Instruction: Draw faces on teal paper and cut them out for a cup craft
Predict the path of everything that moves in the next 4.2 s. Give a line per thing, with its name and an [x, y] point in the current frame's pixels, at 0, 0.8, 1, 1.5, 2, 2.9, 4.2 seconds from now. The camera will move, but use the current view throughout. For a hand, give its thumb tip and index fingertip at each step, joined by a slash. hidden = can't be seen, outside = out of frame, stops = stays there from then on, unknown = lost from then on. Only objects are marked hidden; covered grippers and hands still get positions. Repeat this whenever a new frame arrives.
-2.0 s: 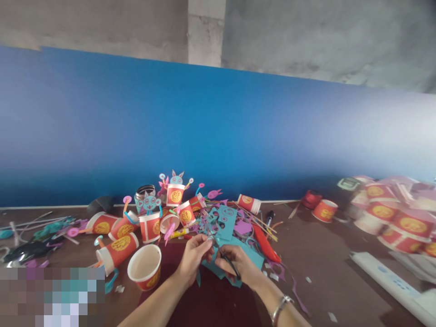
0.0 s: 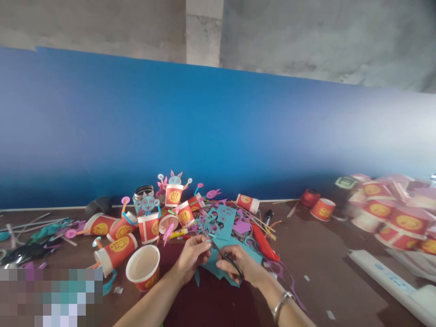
black-handled scissors: [224, 256] [232, 228] [238, 226] [242, 241] [223, 252] stops
small teal paper cutout: [210, 242] [202, 272] [200, 279] stops
teal paper with a drawn face: [223, 223] [225, 219] [228, 212] [205, 220] [202, 221] [206, 222] [216, 224]
left hand: [213, 242]/[208, 247] [200, 274]/[206, 264] [206, 256]/[206, 253] [205, 226]/[199, 238] [201, 227]/[200, 239] [205, 229]/[201, 241] [214, 235]/[210, 242]
right hand: [217, 263]/[221, 267] [232, 237]/[231, 229] [236, 234]/[236, 225] [236, 240]/[237, 231] [214, 257]/[214, 259] [215, 254]/[217, 261] [217, 256]/[217, 260]

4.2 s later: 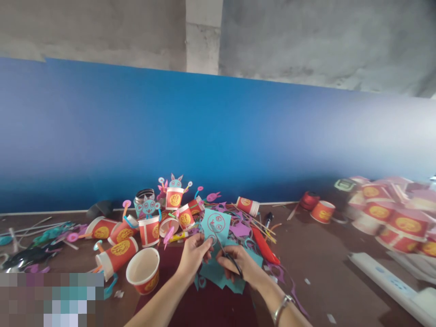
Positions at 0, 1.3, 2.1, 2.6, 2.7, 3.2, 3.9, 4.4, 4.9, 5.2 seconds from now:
black-handled scissors: [225, 254] [236, 250] [231, 247] [220, 254] stops
teal paper with a drawn face: [215, 227] [229, 231] [237, 239] stops
small teal paper piece with a red outline: hidden [212, 231] [218, 242] [209, 235] stops
left hand: [214, 238]/[210, 246] [215, 228]/[212, 234] [221, 244]/[214, 253] [211, 237]/[209, 245] [212, 238]/[210, 245] stops
right hand: [217, 259]/[217, 264] [226, 255]/[229, 258] [219, 247]/[220, 251] [208, 259]/[213, 263] [209, 258]/[214, 262] [211, 255]/[215, 262] stops

